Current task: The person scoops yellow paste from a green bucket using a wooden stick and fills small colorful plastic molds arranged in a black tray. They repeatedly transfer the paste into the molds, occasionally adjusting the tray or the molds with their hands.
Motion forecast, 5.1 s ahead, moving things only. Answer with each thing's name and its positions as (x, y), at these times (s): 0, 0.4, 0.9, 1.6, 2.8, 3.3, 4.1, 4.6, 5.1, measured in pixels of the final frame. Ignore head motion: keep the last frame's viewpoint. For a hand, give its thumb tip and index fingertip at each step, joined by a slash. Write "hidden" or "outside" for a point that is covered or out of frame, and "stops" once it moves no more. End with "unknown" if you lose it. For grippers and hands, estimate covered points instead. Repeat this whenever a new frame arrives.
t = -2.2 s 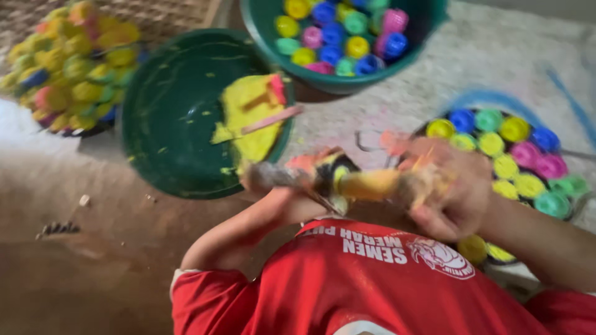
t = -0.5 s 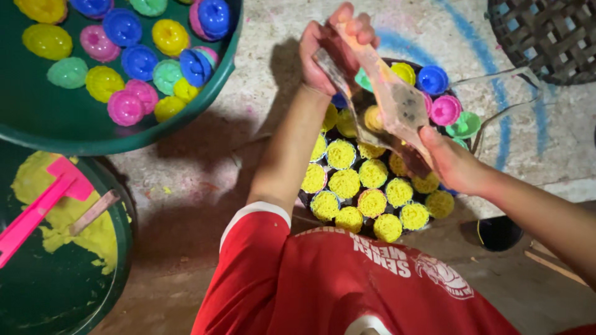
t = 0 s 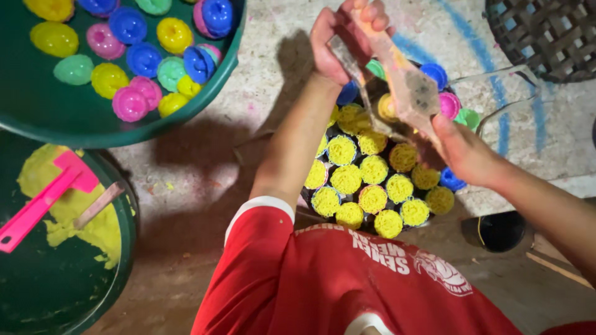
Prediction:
wooden dough press with brass tube: (396, 98) (396, 86) (449, 84) (528, 179) (562, 111) (572, 114) stops
round black tray of molds: (377, 156) (377, 156) (377, 156) (377, 156) (386, 183) (381, 186) (391, 150) (359, 139) (359, 139)
blue plastic mold: (433, 76) (433, 76) (433, 76) (433, 76) (433, 76) (465, 138) (432, 202) (414, 238) (414, 238)
mint green plastic mold: (468, 119) (468, 119) (468, 119) (468, 119) (468, 119) (481, 194) (390, 254) (368, 252) (368, 252)
yellow plastic mold: (398, 79) (398, 79) (398, 79) (398, 79) (398, 79) (428, 121) (440, 205) (418, 194) (418, 194)
left hand: (335, 12)/(355, 13) (343, 15)/(359, 38) (334, 116)/(343, 87) (317, 213)/(314, 201) (273, 233)/(265, 214) (257, 166)/(275, 146) (444, 27)/outside (326, 292)/(321, 276) (363, 206)/(321, 184)
right hand: (439, 118)/(414, 142) (444, 120)/(406, 125) (487, 138)/(432, 118) (539, 236)/(514, 188) (502, 111)/(526, 82) (556, 153)/(539, 141) (456, 312)/(432, 320) (520, 218)/(535, 198) (532, 161)/outside

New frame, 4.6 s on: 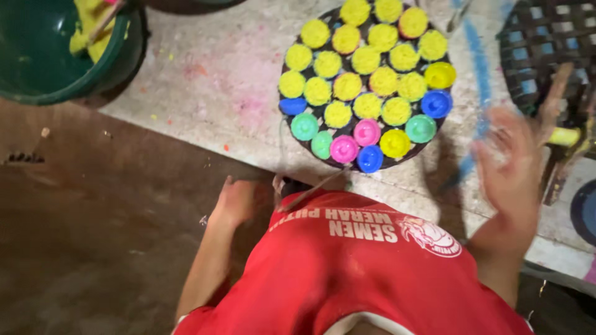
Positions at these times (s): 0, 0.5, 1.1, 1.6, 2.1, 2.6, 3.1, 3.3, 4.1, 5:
wooden dough press with brass tube: (564, 137) (564, 137) (564, 137) (564, 137) (564, 137) (564, 137) (573, 127) (547, 124) (332, 94) (313, 89)
blue plastic mold: (370, 158) (370, 158) (362, 160) (268, 192) (199, 216) stops
mint green plastic mold: (322, 144) (322, 144) (326, 145) (328, 138) (329, 130) (325, 136) (315, 116) stops
yellow plastic mold: (395, 143) (395, 143) (395, 143) (395, 143) (388, 141) (378, 132) stops
left hand: (276, 193)/(278, 185) (341, 136)/(314, 98) (327, 142)/(315, 111) (354, 148)/(346, 109) (361, 157)/(360, 120) (344, 145)/(331, 106) (315, 125)/(288, 92) (320, 132)/(299, 97) (249, 33)/(259, 31) (244, 29)/(254, 37)
right hand: (467, 153)/(483, 127) (514, 176)/(585, 166) (361, 176)/(363, 167) (359, 100)/(361, 75) (386, 152)/(387, 138) (469, 149)/(541, 130) (529, 160)/(577, 155) (511, 157)/(524, 148) (373, 98)/(366, 131) (333, 96)/(345, 125)

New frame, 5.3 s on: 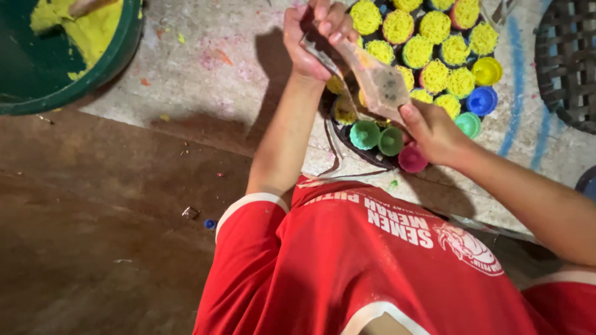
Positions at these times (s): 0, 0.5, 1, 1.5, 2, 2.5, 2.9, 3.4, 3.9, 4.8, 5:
wooden dough press with brass tube: (377, 88) (384, 84) (397, 78) (394, 104) (387, 103) (381, 108) (387, 97) (422, 81) (443, 91) (172, 264) (153, 222)
left hand: (304, 7)/(318, 21) outside/(326, 12) (338, 64)/(351, 64) (338, 47)/(349, 35) (318, 48)/(325, 62) (316, 49)/(320, 66) (330, 60)/(336, 55) (326, 142)/(335, 118) (340, 153)/(352, 130) (175, 235)/(196, 191) (145, 202)/(158, 172)
right hand: (406, 106)/(400, 123) (412, 96)/(412, 129) (427, 97)/(411, 108) (433, 110)/(416, 140) (408, 114)/(415, 130) (401, 114)/(416, 131) (412, 109)/(417, 128) (454, 106)/(425, 113) (469, 122)/(431, 114) (270, 193)/(260, 163) (286, 158)/(256, 147)

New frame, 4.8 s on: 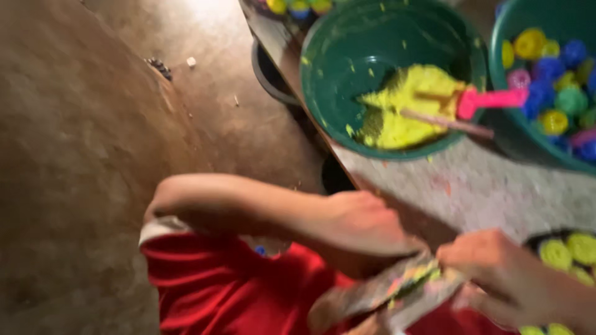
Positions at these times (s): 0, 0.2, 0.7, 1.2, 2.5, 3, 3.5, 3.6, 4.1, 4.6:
wooden dough press with brass tube: (405, 290) (410, 260) (344, 94) (320, 72) (314, 73) (304, 48) (344, 99) (339, 83) (338, 68) (332, 47)
wooden stick: (442, 123) (442, 123) (442, 123) (401, 103) (412, 133) (432, 97) (454, 118) (449, 111) (467, 112) (387, 104)
left hand: (373, 263)/(405, 250) (370, 228)/(389, 218) (336, 126)/(342, 120) (332, 81)/(320, 54) (327, 77)/(313, 53) (311, 64)/(298, 34) (356, 127)/(360, 95) (349, 115)/(359, 86) (348, 92)/(346, 55) (347, 64)/(337, 14)
right hand: (457, 297)/(449, 269) (478, 284)/(455, 257) (439, 99)/(443, 84) (411, 112)/(405, 108) (390, 133)/(380, 119) (422, 113)/(410, 104) (406, 130)/(398, 112) (437, 128)/(434, 112) (429, 118)/(426, 101) (393, 124)/(390, 109)

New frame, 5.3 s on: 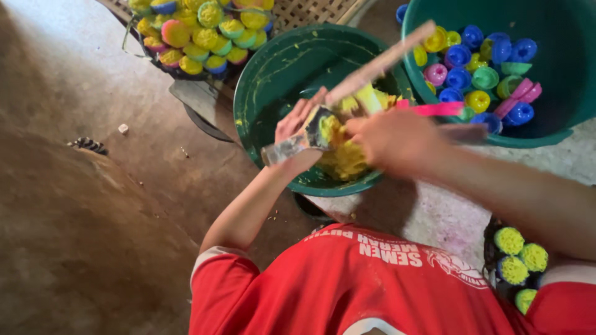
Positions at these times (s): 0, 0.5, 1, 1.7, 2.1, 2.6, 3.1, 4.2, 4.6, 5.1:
wooden dough press with brass tube: (324, 121) (321, 117) (294, 88) (282, 81) (467, 212) (563, 326) outside (580, 321) (544, 310) outside
wooden stick: (405, 132) (429, 133) (351, 98) (353, 164) (349, 149) stops
mint green plastic mold: (558, 300) (558, 300) (558, 300) (558, 300) (558, 300) (558, 300) (558, 300) (558, 300) (558, 300) (539, 323)
left hand: (326, 132)/(329, 100) (328, 136)/(332, 97) (300, 91)/(286, 63) (279, 81)/(281, 67) (420, 238)/(439, 223) (506, 308)/(513, 279) outside (570, 234)/(591, 250) (493, 272)/(501, 257) (532, 323)/(546, 321)
right hand: (366, 144)/(363, 136) (387, 147)/(381, 132) (368, 126)/(358, 96) (375, 181)/(366, 164) outside/(582, 131) outside outside outside outside outside

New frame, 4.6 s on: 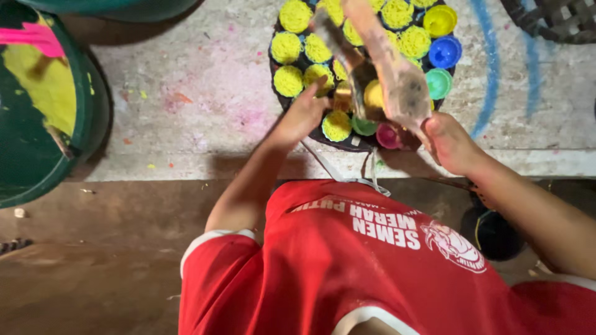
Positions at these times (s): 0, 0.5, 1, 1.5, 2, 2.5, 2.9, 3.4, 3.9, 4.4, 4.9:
wooden dough press with brass tube: (386, 93) (493, 107) (524, 130) (408, 121) (389, 83) (387, 84) (390, 77) (405, 67) (417, 64) (435, 87) (431, 91)
mint green plastic mold: (365, 124) (381, 120) (369, 115) (363, 107) (363, 107) (363, 107) (363, 107) (363, 107) (363, 107) hidden hidden
left hand: (328, 98)/(331, 74) (367, 124)/(374, 113) (352, 116)/(357, 115) (336, 34)/(408, 12) (316, 22)/(332, 23) (316, 18)/(332, 24) (323, 7)/(336, 15) outside/(349, 8) (355, 94)/(353, 64) outside/(399, 6) (380, 16)/(383, 35)
right hand: (430, 119)/(409, 137) (514, 171)/(447, 129) (532, 191)/(481, 158) (454, 126)/(410, 156) (430, 86)/(425, 132) (424, 92)/(423, 134) (424, 84)/(421, 122) (433, 77)/(436, 115) (455, 82)/(435, 110) (477, 99)/(451, 129) (460, 104)/(457, 129)

